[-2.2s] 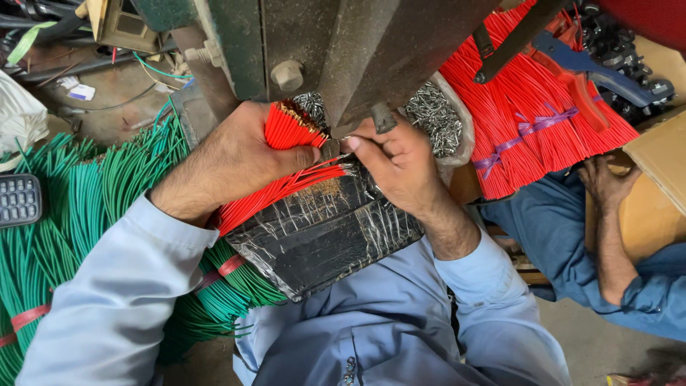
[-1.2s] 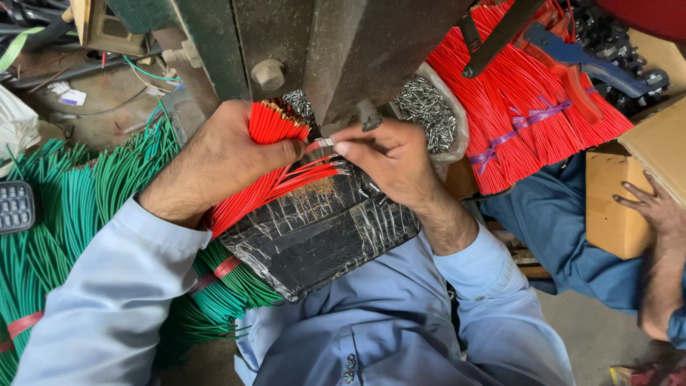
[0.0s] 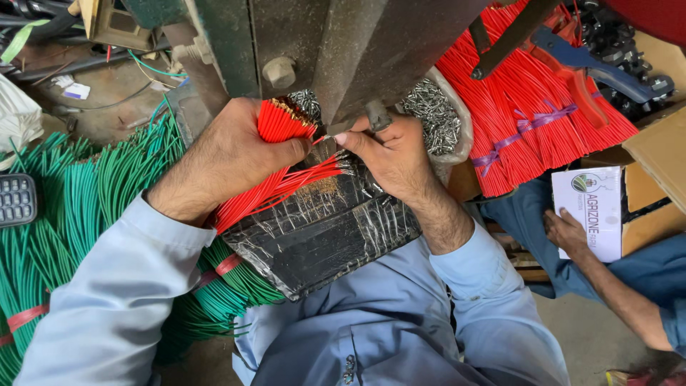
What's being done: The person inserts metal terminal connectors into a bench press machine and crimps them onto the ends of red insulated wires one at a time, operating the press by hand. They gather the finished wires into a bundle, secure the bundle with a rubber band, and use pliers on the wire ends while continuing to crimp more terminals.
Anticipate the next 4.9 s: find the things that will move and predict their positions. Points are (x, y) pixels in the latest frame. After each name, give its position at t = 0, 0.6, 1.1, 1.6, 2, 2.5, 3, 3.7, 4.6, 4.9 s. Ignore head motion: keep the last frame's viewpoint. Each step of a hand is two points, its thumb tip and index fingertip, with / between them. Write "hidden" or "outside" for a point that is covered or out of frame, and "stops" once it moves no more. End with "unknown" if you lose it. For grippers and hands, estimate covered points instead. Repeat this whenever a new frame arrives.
small metal terminal: hidden (369, 191) (369, 192) (339, 138) (332, 137) (332, 137) (330, 136) hidden hidden hidden
small metal terminal: hidden hidden hidden hidden hidden hidden hidden hidden (328, 136) (342, 150)
right hand: (343, 139)/(348, 139) (379, 184)/(374, 171) (378, 190)/(381, 178) (354, 139)/(351, 137) (345, 141)/(346, 135) (344, 140)/(344, 136) (346, 142)/(345, 136) (380, 158)/(375, 154) (343, 141)/(344, 137) (389, 189)/(383, 178)

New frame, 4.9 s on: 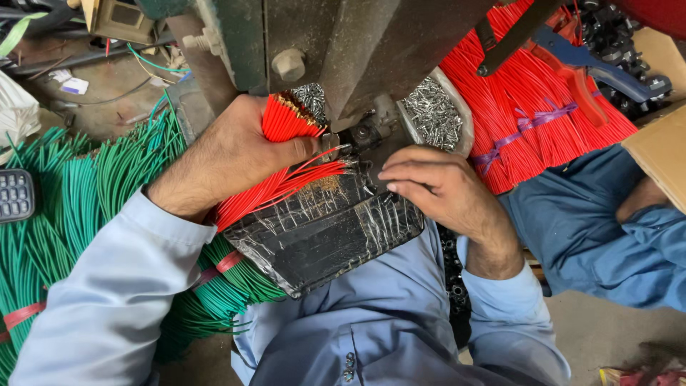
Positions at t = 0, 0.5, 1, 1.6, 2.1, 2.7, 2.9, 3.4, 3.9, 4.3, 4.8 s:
small metal terminal: hidden hidden (331, 134) (345, 153) hidden hidden hidden hidden hidden hidden hidden
left hand: (315, 149)/(314, 141) (313, 148)/(318, 135) (304, 147)/(310, 137) (316, 156)/(310, 147) (314, 154)/(311, 144) (306, 148)/(312, 138) (305, 147)/(314, 134) (305, 145)/(310, 140) (318, 154)/(312, 147) (314, 152)/(313, 145) (314, 162)/(313, 158)
right hand: (390, 187)/(384, 176) (381, 141)/(375, 136) (345, 136)/(351, 141) (368, 167)/(364, 159) (373, 194)/(369, 181) (355, 136)/(354, 130) (346, 134)/(351, 137) (344, 134)/(357, 140) (419, 116)/(417, 99) (439, 110)/(433, 102) (391, 179)/(383, 171)

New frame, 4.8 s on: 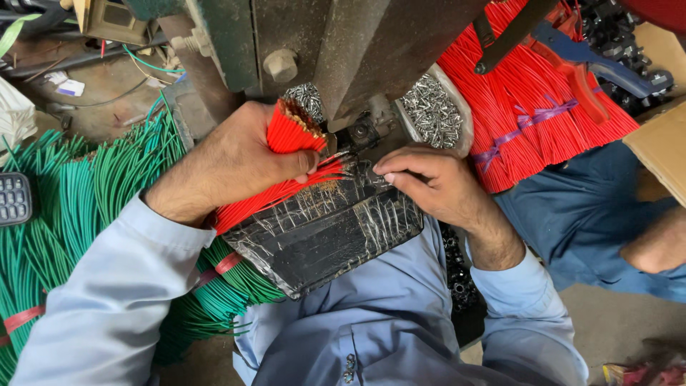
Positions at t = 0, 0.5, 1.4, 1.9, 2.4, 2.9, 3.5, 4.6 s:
bundle of red wires: (277, 164) (271, 157) stops
small metal terminal: hidden (340, 134) (338, 150) hidden hidden hidden hidden hidden
small metal terminal: hidden hidden hidden (381, 145) (356, 140) (329, 134) (328, 140) hidden
left hand: (312, 162)/(312, 157) (308, 149)/(312, 138) (319, 153)/(313, 153) (313, 159)/(317, 146) (309, 151)/(314, 145) (303, 150)/(309, 145) (298, 145)/(307, 141) (304, 148)/(308, 142)
right hand: (390, 177)/(382, 170) (359, 133)/(354, 126) (370, 156)/(363, 148) (390, 153)/(385, 145) (354, 132)/(347, 126) (340, 135)/(345, 137) (350, 144)/(347, 138) (370, 131)/(362, 125)

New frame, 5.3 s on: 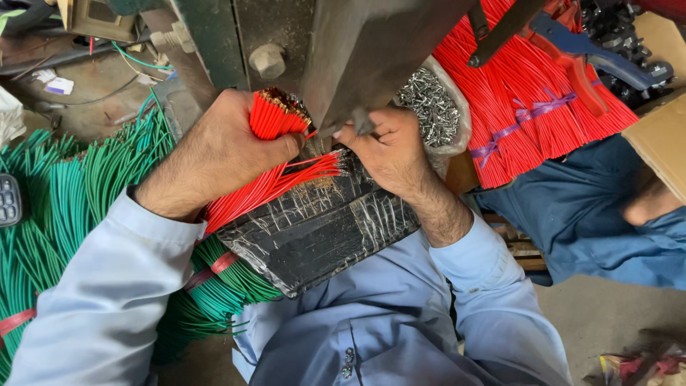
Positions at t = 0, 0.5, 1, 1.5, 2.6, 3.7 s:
small metal terminal: hidden (374, 178) (348, 127) (332, 129) (325, 131) hidden
left hand: (294, 145)/(301, 139) (303, 151)/(304, 143) (307, 152)/(306, 141) (297, 145)/(304, 138) (295, 145)/(303, 139) (306, 149)/(305, 143)
right hand: (339, 132)/(340, 131) (383, 175)/(380, 167) (363, 132)/(358, 126) (345, 125)/(345, 123) (336, 130)/(342, 135) (375, 170)/(375, 160)

